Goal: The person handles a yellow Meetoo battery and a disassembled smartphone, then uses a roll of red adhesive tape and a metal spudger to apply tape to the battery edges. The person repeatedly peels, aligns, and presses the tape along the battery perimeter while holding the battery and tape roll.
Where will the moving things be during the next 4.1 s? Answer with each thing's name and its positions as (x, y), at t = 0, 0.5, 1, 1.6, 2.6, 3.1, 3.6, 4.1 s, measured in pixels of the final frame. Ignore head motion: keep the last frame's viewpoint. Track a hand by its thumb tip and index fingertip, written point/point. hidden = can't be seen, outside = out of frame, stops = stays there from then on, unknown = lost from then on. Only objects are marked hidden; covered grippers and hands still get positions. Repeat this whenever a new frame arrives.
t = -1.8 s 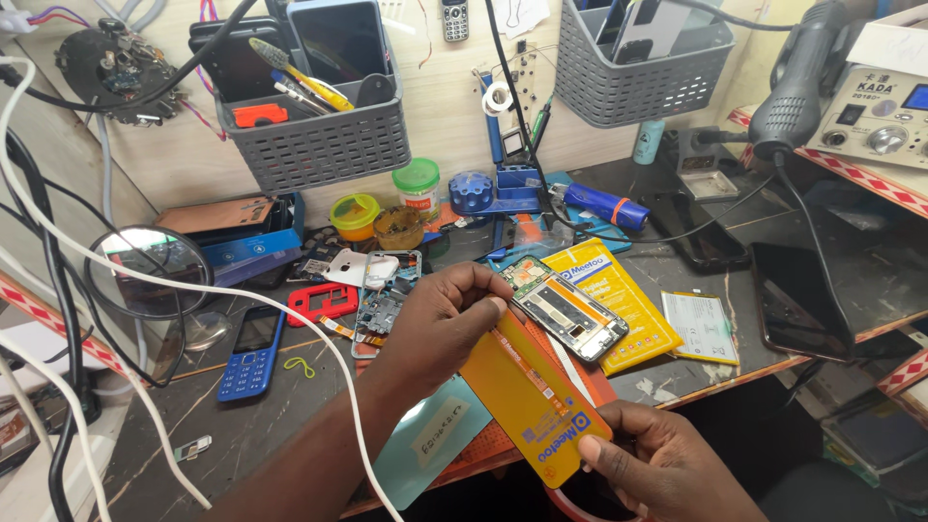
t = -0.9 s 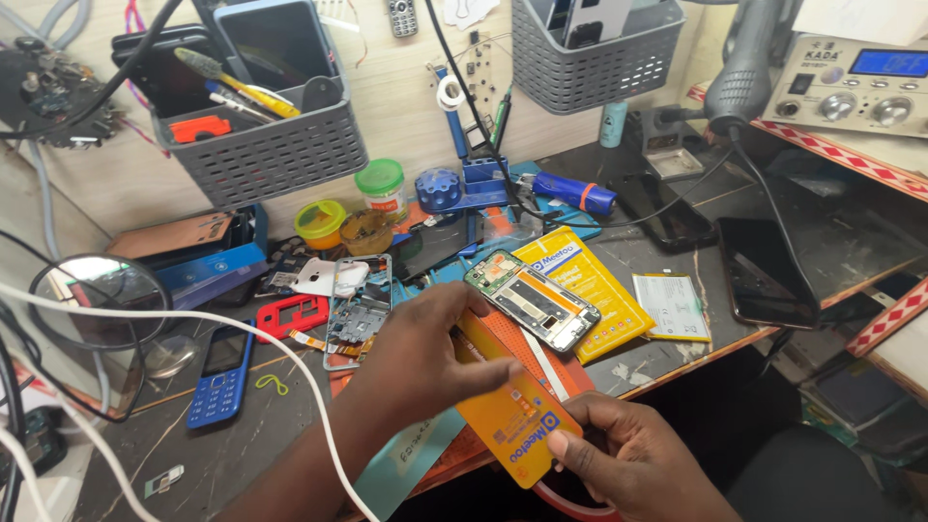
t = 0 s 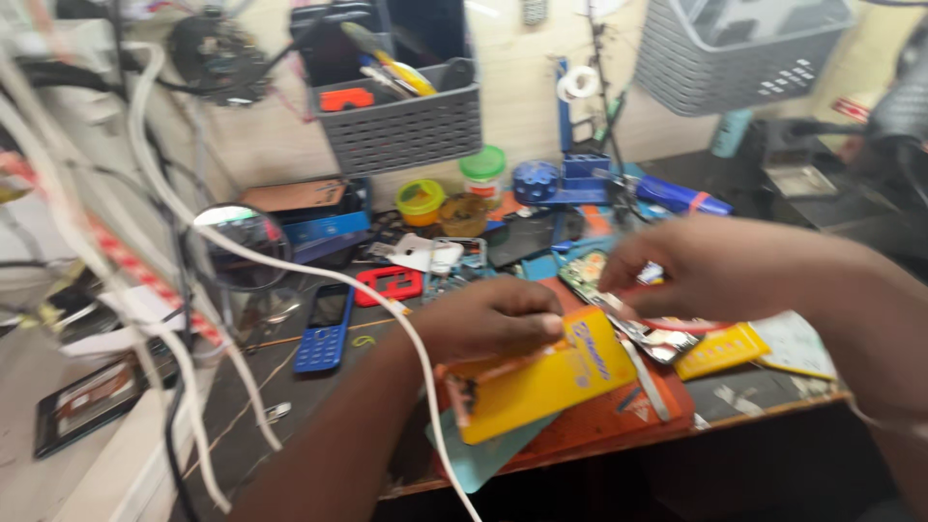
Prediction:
yellow Meetoo panel with flex cable: (536, 377) (535, 384) (529, 394) (522, 391) (521, 393) (525, 388) (522, 365) (524, 386)
red adhesive tape roll: (670, 322) (637, 280) (617, 284) (642, 296) (556, 252) (538, 215) (502, 231) (490, 267)
yellow Meetoo package: (710, 345) (710, 345) (710, 345) (710, 345) (710, 345) (710, 345) (710, 345) (767, 263)
left hand: (557, 325)/(550, 341) (552, 346)/(543, 342) (544, 350)/(538, 357) (537, 345)/(538, 356) (529, 344)/(562, 298) (532, 317)/(506, 226) (517, 293)/(523, 267) (523, 310)/(527, 285)
right hand: (605, 316)/(595, 290) (651, 286)/(618, 263) (642, 257)/(625, 250) (695, 279)/(684, 266) (570, 239)/(558, 239) (556, 232)/(535, 232) (684, 274)/(722, 228) (792, 248)/(785, 242)

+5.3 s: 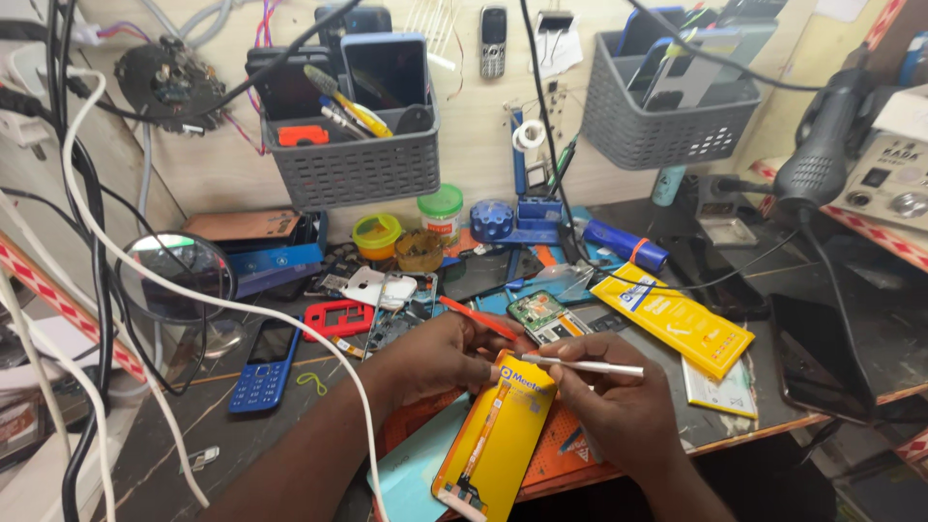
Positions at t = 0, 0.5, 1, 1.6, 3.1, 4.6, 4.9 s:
yellow Meetoo panel with flex cable: (496, 438) (493, 444) (491, 447) (492, 447) (482, 467) (487, 430) (483, 429)
red adhesive tape roll: (480, 319) (478, 323) (480, 322) (482, 324) (512, 290) (569, 329) (552, 322)
silver metal craft knife: (583, 365) (565, 373) (566, 378) (571, 382) (566, 286) (600, 405) (584, 403)
left hand: (500, 379)/(525, 349) (495, 382)/(524, 347) (492, 384)/(523, 348) (494, 383)/(519, 344) (490, 401)/(505, 310) (514, 362)/(517, 362) (524, 363)/(526, 344)
right hand: (561, 376)/(562, 360) (544, 380)/(539, 369) (542, 384)/(539, 374) (544, 386)/(541, 375) (549, 293)/(558, 285) (633, 307)/(592, 311) (608, 306)/(560, 310)

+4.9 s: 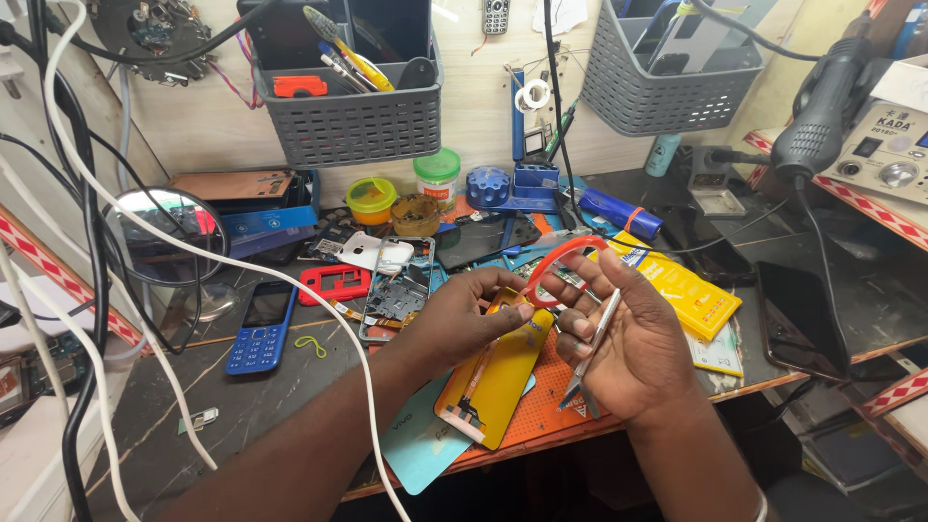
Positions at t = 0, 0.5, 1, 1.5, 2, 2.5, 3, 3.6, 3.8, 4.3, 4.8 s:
yellow Meetoo panel with flex cable: (494, 373) (491, 382) (494, 382) (495, 370) (487, 376) (507, 362) (539, 367) stops
red adhesive tape roll: (564, 271) (568, 281) (569, 303) (554, 279) (561, 293) (684, 295) (643, 267) (591, 233) (582, 238) (607, 299) (610, 326)
silver metal craft knife: (592, 345) (582, 345) (602, 391) (654, 359) (656, 351) (658, 343) stops
left hand: (534, 311)/(534, 296) (524, 304)/(525, 300) (523, 306)/(529, 294) (514, 289)/(528, 287) (517, 299)/(525, 299) (506, 302)/(511, 274) (495, 299)/(511, 289) (501, 308)/(515, 293) (498, 309)/(507, 285) (496, 309)/(518, 292) (498, 306)/(520, 295)
right hand: (619, 254)/(570, 261) (583, 289)/(541, 273) (676, 308)/(538, 293) (613, 360)/(574, 329) (610, 269)/(604, 251) (692, 246)/(688, 233) (554, 246)/(563, 227) (552, 256)/(553, 232) (549, 263)/(542, 236) (571, 332)/(560, 301) (583, 374)/(561, 339)

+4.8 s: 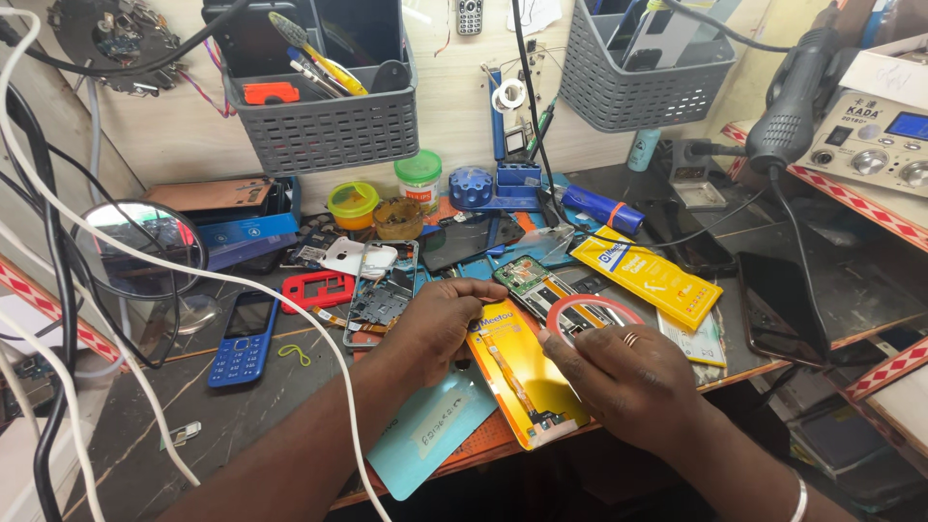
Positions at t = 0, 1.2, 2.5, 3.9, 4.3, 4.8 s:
red adhesive tape roll: (594, 322) hidden hidden (599, 506) (568, 496) (572, 483)
left hand: (486, 306)/(507, 294) (483, 315)/(509, 298) (499, 315)/(525, 293) (529, 314)/(511, 284) (500, 284)/(498, 287) (567, 385)/(502, 286)
right hand: (571, 371)/(547, 337) (570, 377)/(561, 336) (617, 493)/(592, 444) (578, 497)/(586, 415) (563, 467)/(544, 453) (565, 434)/(556, 445)

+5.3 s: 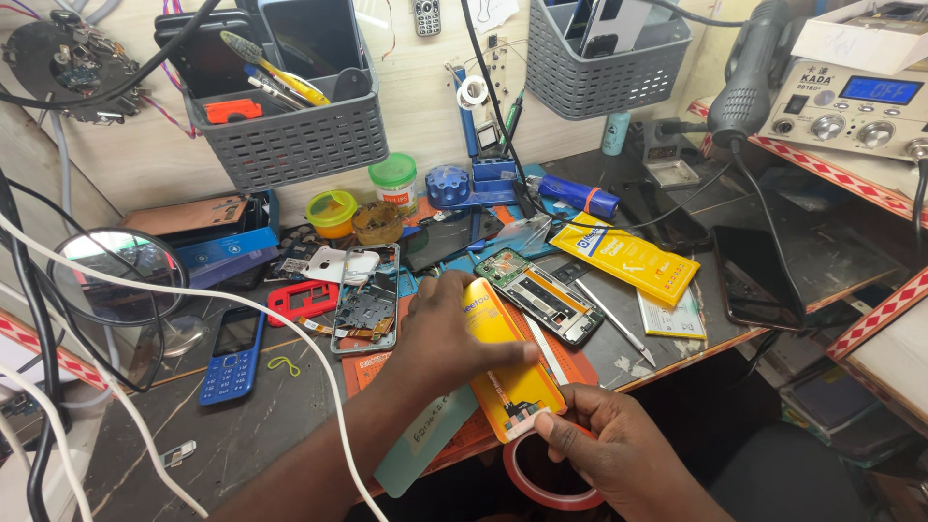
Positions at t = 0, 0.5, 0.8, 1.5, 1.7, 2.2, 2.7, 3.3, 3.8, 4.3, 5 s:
yellow Meetoo panel with flex cable: (509, 362) (505, 384) (512, 382) (482, 370) (481, 371) (474, 413) stops
red adhesive tape roll: (555, 464) (567, 479) (583, 469) (617, 371) (570, 330) (539, 305) (540, 310) (549, 355) (552, 357) (553, 361) (551, 371)
silver metal craft knife: (615, 320) (615, 320) (615, 320) (615, 320) (615, 320) (615, 320) (614, 328) (644, 389) (614, 392) stops
left hand: (535, 360)/(465, 285) (483, 294)/(473, 305) (494, 309)/(483, 303) (478, 314)/(462, 286) (481, 280)/(468, 282) (512, 302)/(514, 320) (501, 297)/(512, 320) (513, 319)/(522, 349) (516, 321)/(524, 353) (518, 322)/(524, 358) (519, 329)/(521, 364)
right hand: (542, 421)/(535, 431) (551, 449)/(537, 439) (567, 426)/(567, 442) (610, 339)/(602, 305) (566, 295)/(554, 275) (587, 272)/(592, 252) (632, 346)/(640, 321) (598, 415)/(595, 394) (576, 427)/(568, 408) (579, 432)/(569, 416) (590, 426)/(580, 408)

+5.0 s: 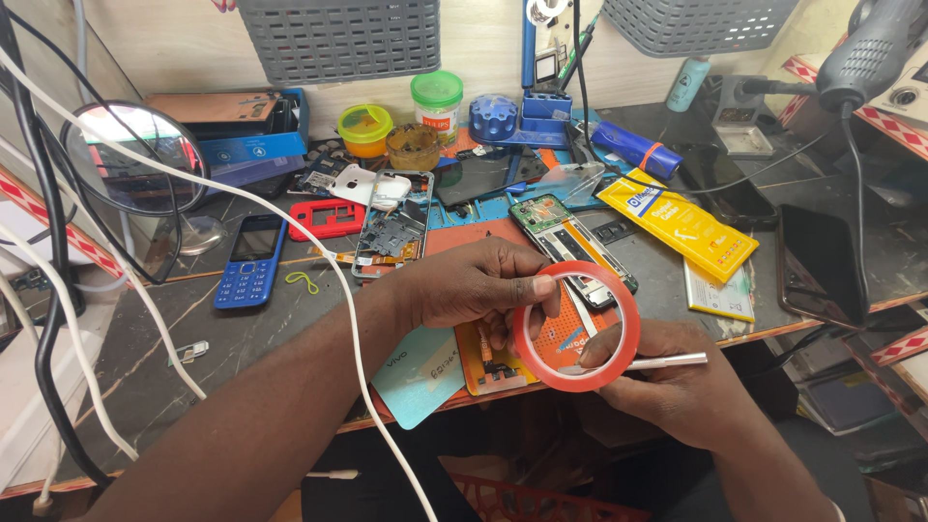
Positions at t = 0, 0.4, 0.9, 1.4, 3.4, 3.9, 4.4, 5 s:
red adhesive tape roll: (576, 326) (576, 325) (581, 324) (580, 327) hidden hidden (647, 502) (706, 462)
silver metal craft knife: (647, 362) (648, 363) (647, 360) (647, 365) hidden hidden (694, 506) (835, 502)
left hand: (551, 279)/(545, 316) (550, 280)/(546, 316) (553, 278)/(549, 314) (555, 279)/(548, 316) (545, 352)/(521, 320) (545, 355)/(520, 320) (544, 348)/(523, 316) (525, 354)/(513, 323)

